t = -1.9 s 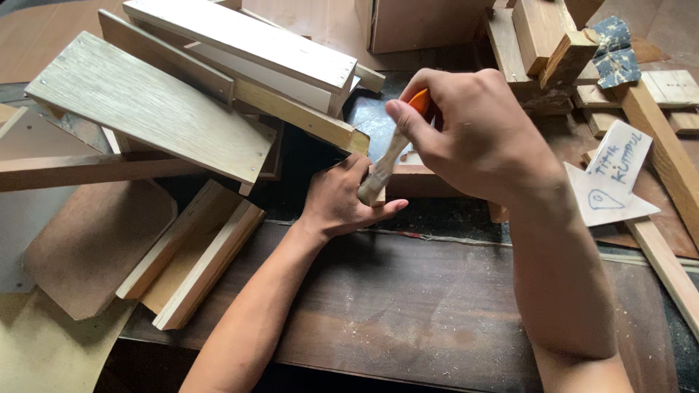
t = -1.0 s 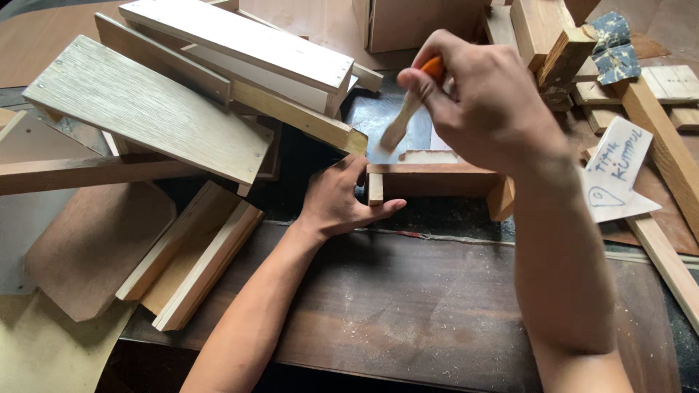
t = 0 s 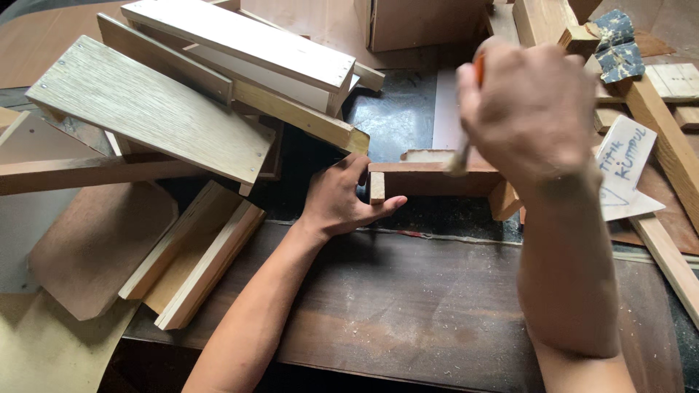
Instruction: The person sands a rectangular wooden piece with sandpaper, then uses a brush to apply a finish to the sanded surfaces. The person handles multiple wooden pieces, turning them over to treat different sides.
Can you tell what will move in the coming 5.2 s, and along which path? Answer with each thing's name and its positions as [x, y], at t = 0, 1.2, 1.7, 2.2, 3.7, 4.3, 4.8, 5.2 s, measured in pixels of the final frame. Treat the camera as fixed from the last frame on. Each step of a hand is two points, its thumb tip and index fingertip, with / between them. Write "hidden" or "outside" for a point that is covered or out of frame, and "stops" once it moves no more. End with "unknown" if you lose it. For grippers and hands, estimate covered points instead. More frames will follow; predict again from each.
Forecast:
paintbrush with orange-tipped wooden handle: [466, 133] [550, 113] [526, 124] [505, 124] [444, 123] [443, 141] [417, 140] [419, 147]
left hand: [403, 205]/[373, 168] [398, 191]/[367, 169] [400, 221]/[378, 136] [400, 196]/[368, 154] [397, 195]/[361, 151] [396, 189]/[362, 146] stops
right hand: [460, 68]/[487, 83] [552, 47]/[570, 67] [519, 69]/[546, 77] [495, 93]/[515, 94] [440, 103]/[449, 111] [425, 110]/[436, 117] [412, 119]/[419, 121] [405, 119]/[413, 123]

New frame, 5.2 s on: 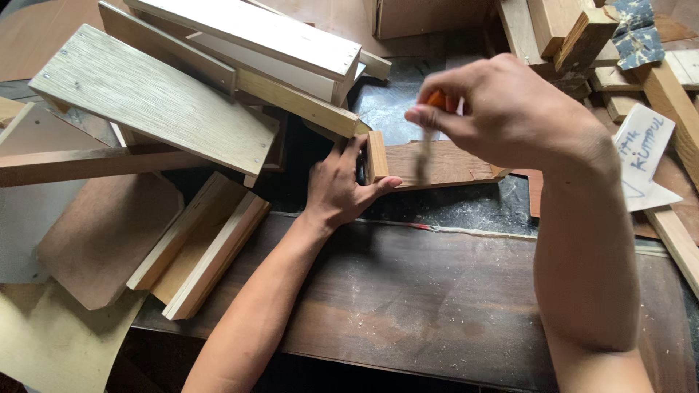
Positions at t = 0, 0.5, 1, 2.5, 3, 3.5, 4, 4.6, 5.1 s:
paintbrush with orange-tipped wooden handle: [426, 140] [408, 108] [414, 105] [408, 89] [450, 86] [581, 101] [545, 108] [562, 86] [551, 89]
left hand: [401, 184]/[368, 138] [402, 186]/[371, 139] [399, 185]/[369, 140] [394, 188]/[368, 114] [397, 196]/[381, 120] [395, 197]/[381, 123] [396, 197]/[381, 123] stops
right hand: [412, 111]/[420, 115] [403, 91]/[412, 97] [416, 69]/[423, 87] [429, 69]/[428, 74] [471, 47]/[473, 65] [594, 58]/[592, 78] [563, 45]/[565, 65] [567, 40]/[576, 62] [550, 43]/[558, 63]

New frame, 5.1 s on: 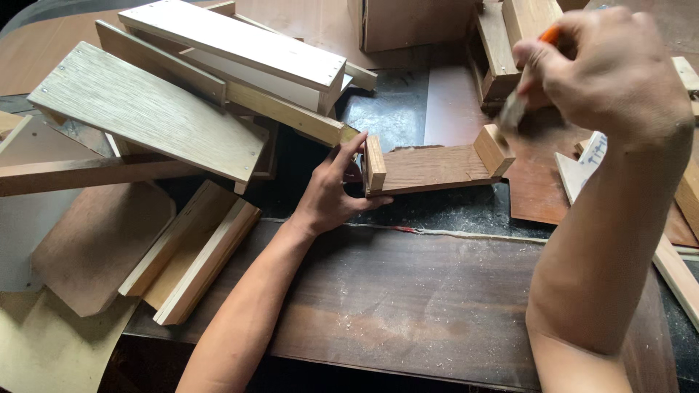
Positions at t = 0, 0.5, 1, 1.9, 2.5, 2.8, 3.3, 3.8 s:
paintbrush with orange-tipped wooden handle: [523, 90] [485, 90] [481, 115] [521, 111] [480, 111] [464, 129] [457, 126] [441, 125]
left hand: [387, 201]/[367, 128] [389, 202]/[371, 129] [389, 202]/[370, 130] [392, 200]/[368, 167] [391, 200]/[369, 155] [390, 200]/[363, 157] [396, 200]/[364, 160] [397, 202]/[366, 163]
right hand: [520, 46]/[529, 64] [489, 62]/[496, 71] [470, 98]/[482, 102] [523, 50]/[531, 68] [502, 52]/[513, 72] [470, 79]/[496, 86] [434, 89]/[457, 100] [446, 95]/[466, 111]

